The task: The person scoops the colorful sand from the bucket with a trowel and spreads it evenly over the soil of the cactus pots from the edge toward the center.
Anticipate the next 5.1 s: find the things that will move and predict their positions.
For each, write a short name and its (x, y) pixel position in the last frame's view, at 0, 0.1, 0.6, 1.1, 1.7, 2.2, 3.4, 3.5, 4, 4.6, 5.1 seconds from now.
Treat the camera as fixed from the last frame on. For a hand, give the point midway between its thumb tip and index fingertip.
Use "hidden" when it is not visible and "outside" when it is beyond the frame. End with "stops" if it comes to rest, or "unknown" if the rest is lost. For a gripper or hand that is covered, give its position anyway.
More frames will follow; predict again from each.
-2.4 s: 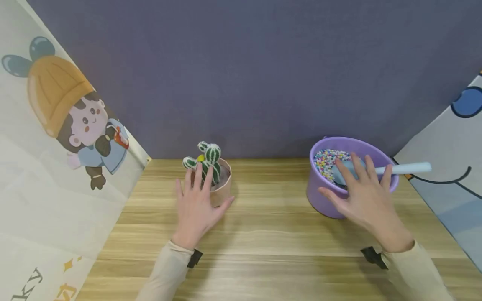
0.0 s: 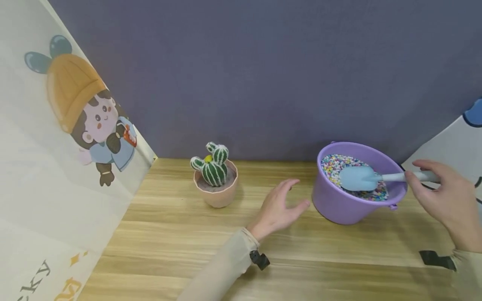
light blue trowel: (388, 177) (388, 177) (387, 177) (388, 177) (403, 178) (423, 177) (381, 176) (383, 176) (395, 175) (378, 176) (384, 174)
left hand: (308, 190) (310, 190) (328, 177) (336, 171) stops
right hand: (420, 168) (419, 169) (414, 174) (414, 175) (433, 175) (459, 173) (405, 176) (407, 176) (419, 174) (399, 177) (408, 175)

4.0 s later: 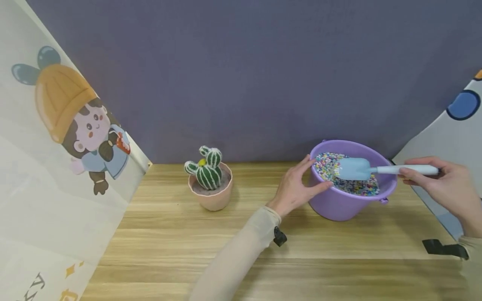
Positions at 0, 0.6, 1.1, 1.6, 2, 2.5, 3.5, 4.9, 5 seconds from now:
light blue trowel: (383, 170) (367, 172) (372, 169) (376, 166) (376, 163) (374, 160) (355, 157) (317, 169) (313, 170)
right hand: (407, 169) (388, 172) (396, 169) (401, 166) (403, 163) (399, 161) (382, 159) (342, 171) (338, 172)

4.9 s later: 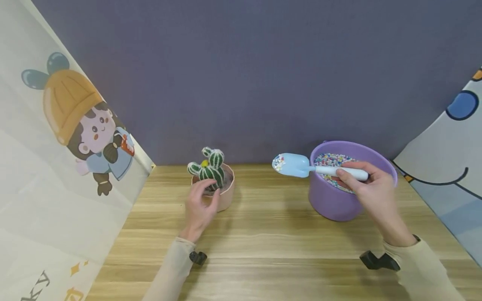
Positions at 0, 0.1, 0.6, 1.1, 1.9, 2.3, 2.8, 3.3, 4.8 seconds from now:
light blue trowel: (318, 169) (314, 170) (294, 173) (278, 175) (261, 177) (261, 175) (261, 173) (260, 170) (257, 167)
left hand: (218, 186) (214, 187) (200, 184) (201, 180) (206, 183) stops
right hand: (343, 170) (338, 172) (316, 174) (300, 174) (277, 174) (276, 170) (275, 169) (271, 166) (267, 163)

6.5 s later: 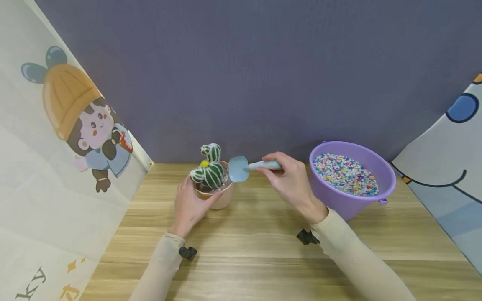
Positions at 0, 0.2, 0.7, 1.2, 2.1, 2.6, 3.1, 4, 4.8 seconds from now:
light blue trowel: (255, 166) (255, 167) (265, 165) (278, 166) (312, 161) (325, 164) (333, 165) (350, 165) (378, 168)
left hand: (211, 182) (210, 183) (192, 178) (195, 180) (233, 188) (246, 192) (256, 193) (276, 195) (306, 186)
right hand: (263, 167) (266, 166) (278, 165) (294, 164) (334, 161) (348, 165) (357, 166) (376, 165) (407, 166)

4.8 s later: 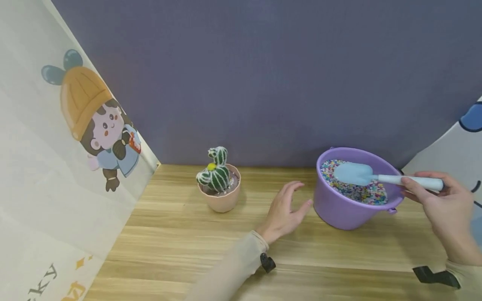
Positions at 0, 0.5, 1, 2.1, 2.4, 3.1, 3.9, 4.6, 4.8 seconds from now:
light blue trowel: (384, 178) (395, 184) (411, 181) (379, 178) (385, 177) (392, 177) (393, 177) (384, 175) (380, 174)
left hand: (311, 193) (328, 182) (333, 179) (334, 180) (333, 179) (332, 179) (327, 180) (301, 184) (295, 185)
right hand: (414, 178) (425, 180) (442, 175) (399, 176) (409, 175) (423, 176) (423, 176) (418, 174) (414, 174)

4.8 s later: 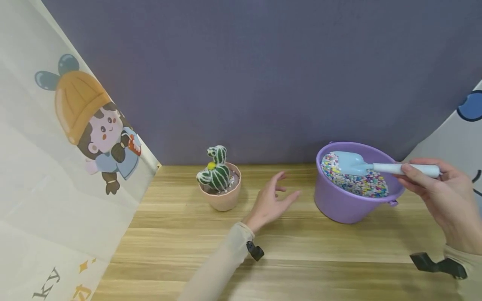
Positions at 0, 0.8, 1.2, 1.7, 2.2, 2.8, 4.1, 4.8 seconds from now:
light blue trowel: (380, 167) (349, 166) (335, 168) (321, 168) (313, 170) (296, 174) (262, 177) (259, 175)
left hand: (295, 181) (271, 183) (260, 183) (237, 184) (202, 181) (206, 183) (209, 184) (211, 184)
right hand: (413, 166) (381, 166) (364, 166) (351, 167) (340, 167) (321, 170) (279, 172) (272, 169)

